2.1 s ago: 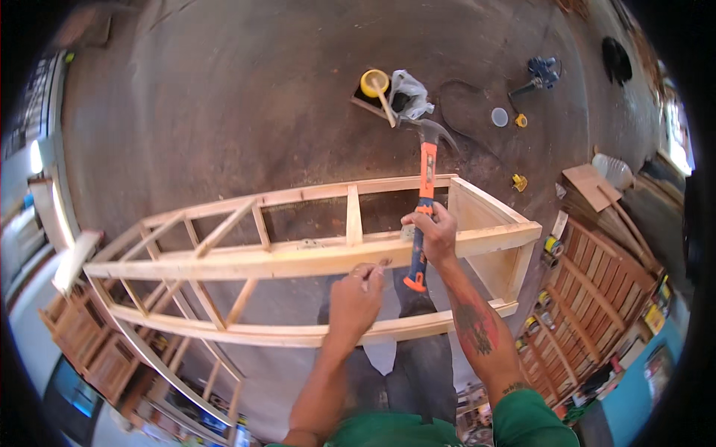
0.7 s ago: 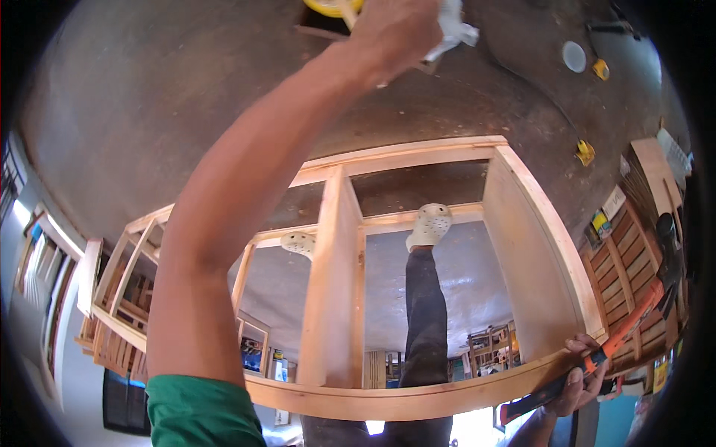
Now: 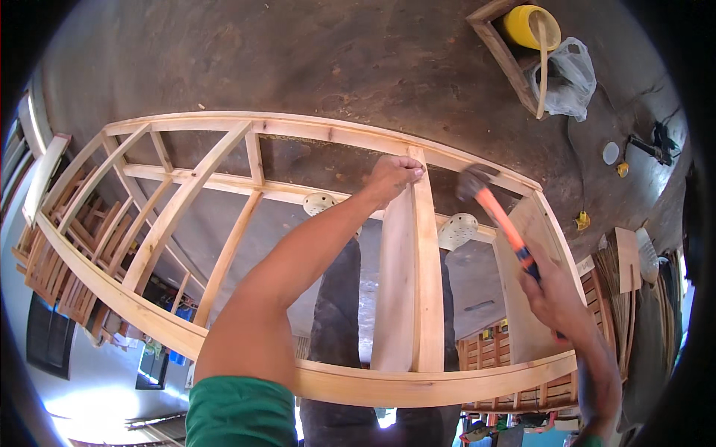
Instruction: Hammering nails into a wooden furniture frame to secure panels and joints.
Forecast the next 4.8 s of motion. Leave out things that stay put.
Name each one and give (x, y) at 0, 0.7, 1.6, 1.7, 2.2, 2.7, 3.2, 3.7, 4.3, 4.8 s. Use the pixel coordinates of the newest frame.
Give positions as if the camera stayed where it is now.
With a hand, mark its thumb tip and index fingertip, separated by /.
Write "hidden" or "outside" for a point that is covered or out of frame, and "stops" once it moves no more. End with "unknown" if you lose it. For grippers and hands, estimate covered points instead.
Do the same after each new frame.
orange and black claw hammer: (515, 242) (509, 186) (566, 185) (530, 189) (634, 174) (658, 179) (652, 158) (579, 145) (557, 125) (524, 208)
left hand: (420, 171)/(422, 171) (420, 174)/(419, 176) (432, 202)/(407, 179) (441, 248)/(404, 213) (436, 259)/(410, 235) (433, 255)/(405, 230) (436, 256)/(411, 232) (439, 250)/(414, 230) (441, 252)/(415, 225) (439, 251)/(412, 224)
right hand: (525, 277)/(527, 241) (505, 200)/(508, 154) (535, 204)/(549, 159) (505, 212)/(515, 168) (579, 188)/(607, 148) (607, 179)/(626, 144) (599, 176)/(626, 133) (560, 173)/(578, 119) (540, 156)/(561, 100) (517, 226)/(527, 179)

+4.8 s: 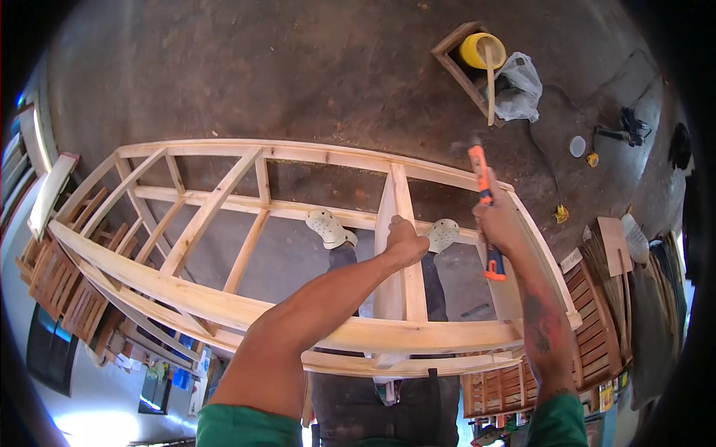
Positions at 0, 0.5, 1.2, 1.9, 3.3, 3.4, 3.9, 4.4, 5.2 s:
orange and black claw hammer: (486, 199) (597, 312) (595, 324) (592, 315) (466, 225) (471, 214) (522, 176) (584, 156) (450, 243)
left hand: (421, 244)/(398, 225) (405, 244)/(389, 226) (479, 87)/(481, 85) (519, 99)/(514, 95) (403, 214)/(403, 214) (403, 214)/(404, 214) (413, 231)/(391, 218) (427, 298)/(389, 277) (434, 296)/(393, 270)
right hand: (481, 213)/(487, 176) (586, 311)/(585, 299) (581, 329)/(580, 320) (581, 320)/(581, 311) (469, 231)/(458, 193) (475, 225)/(467, 188) (510, 199)/(515, 157) (560, 180)/(563, 142) (463, 251)/(455, 225)

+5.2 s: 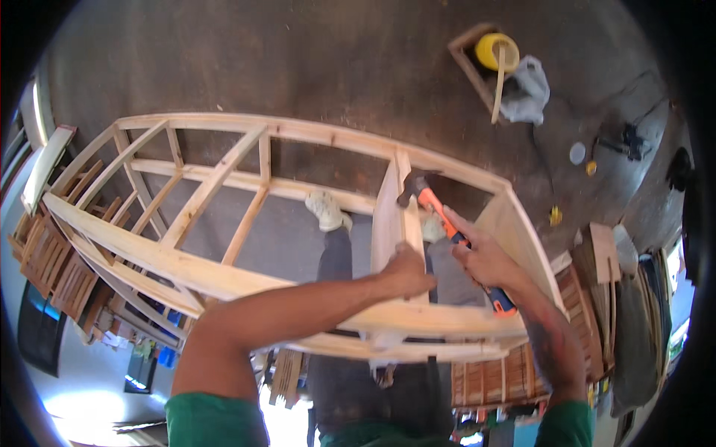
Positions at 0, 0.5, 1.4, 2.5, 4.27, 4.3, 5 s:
orange and black claw hammer: (452, 231) (459, 238) (535, 255) (528, 277) (447, 330) (446, 329) (442, 317)
left hand: (432, 281)/(393, 254) (432, 284)/(405, 270) (426, 278)/(427, 273) (253, 244)/(258, 242) (238, 224)/(242, 202) (239, 224)/(244, 203) (230, 202)/(228, 179)
right hand: (464, 240)/(458, 215) (475, 228)/(471, 194) (520, 266)/(516, 255) (512, 282)/(510, 278) (431, 328)/(436, 326) (431, 328)/(436, 326) (429, 320)/(436, 316)

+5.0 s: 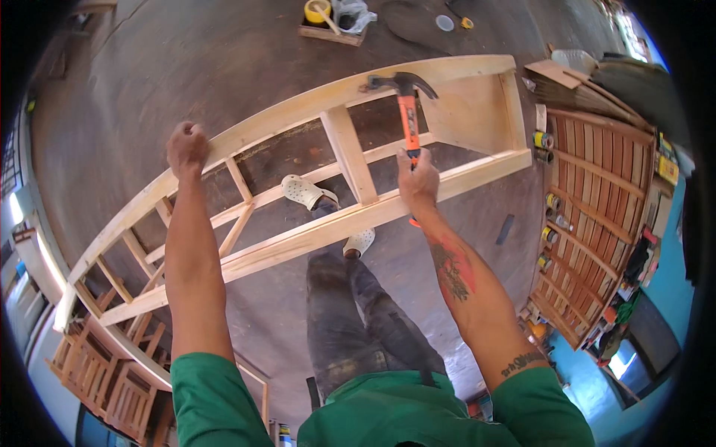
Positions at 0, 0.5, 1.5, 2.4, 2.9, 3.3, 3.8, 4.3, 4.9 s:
orange and black claw hammer: (412, 145) (407, 145) (417, 140) (418, 196) (420, 199) (420, 196) (422, 189) (418, 159) (413, 142)
left hand: (193, 127)/(192, 125) (399, 416)/(416, 409) outside outside outside outside outside outside outside
right hand: (400, 152)/(414, 157) (396, 149)/(409, 154) (403, 136)/(419, 134) (399, 132)/(413, 127) (402, 134)/(417, 127) (402, 133)/(417, 128) (403, 133)/(421, 125) (399, 136)/(422, 126) (400, 147)/(414, 153)

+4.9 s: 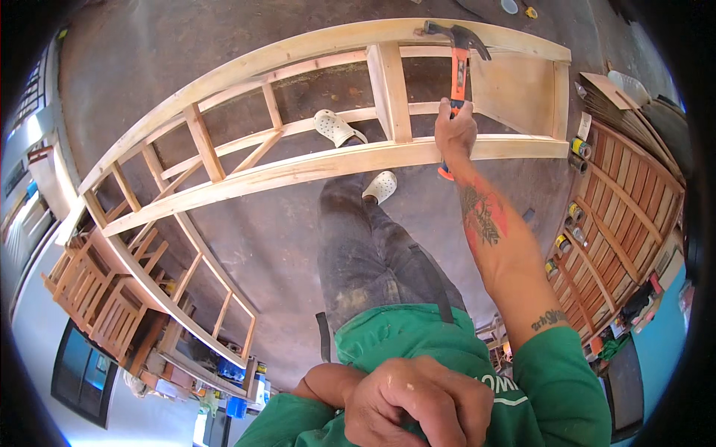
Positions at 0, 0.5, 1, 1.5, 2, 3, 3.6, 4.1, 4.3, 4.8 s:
orange and black claw hammer: (458, 98) (457, 107) (466, 104) (476, 103) (467, 105) (467, 103) (470, 103) stops
left hand: outside (428, 436)/(492, 399) (241, 169)/(245, 194) (249, 169)/(248, 193) stops
right hand: (444, 100)/(456, 109) (443, 108)/(456, 116) (452, 103)/(468, 109) (461, 105)/(479, 107) (454, 106)/(467, 113) (453, 105)/(467, 112) (456, 105)/(472, 110) stops

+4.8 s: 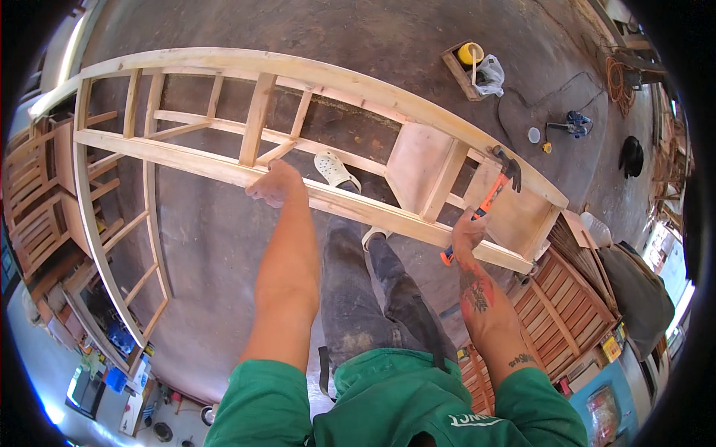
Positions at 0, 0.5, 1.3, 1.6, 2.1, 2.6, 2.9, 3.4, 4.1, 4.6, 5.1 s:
orange and black claw hammer: (481, 211) (474, 210) (469, 205) (474, 199) (457, 337) (471, 365) (506, 343) (560, 299) (612, 237) hidden hidden
left hand: (271, 167)/(254, 189) (270, 166)/(253, 188) (266, 162)/(250, 183) (258, 196)/(271, 204) (323, 324)/(320, 322) (414, 280)/(407, 278) (475, 268)/(465, 255) (509, 231)/(495, 226) (538, 282)/(529, 284) (524, 250)/(515, 251) (525, 181)/(517, 183)
right hand: (471, 207)/(478, 215) (466, 207)/(473, 215) (461, 203)/(467, 211) (461, 210)/(465, 210) (456, 331)/(454, 331) (463, 367)/(459, 369) (490, 353)/(485, 356) (551, 314)/(548, 319) (608, 231)/(608, 237) (611, 222)/(612, 227) (616, 196)/(617, 204)

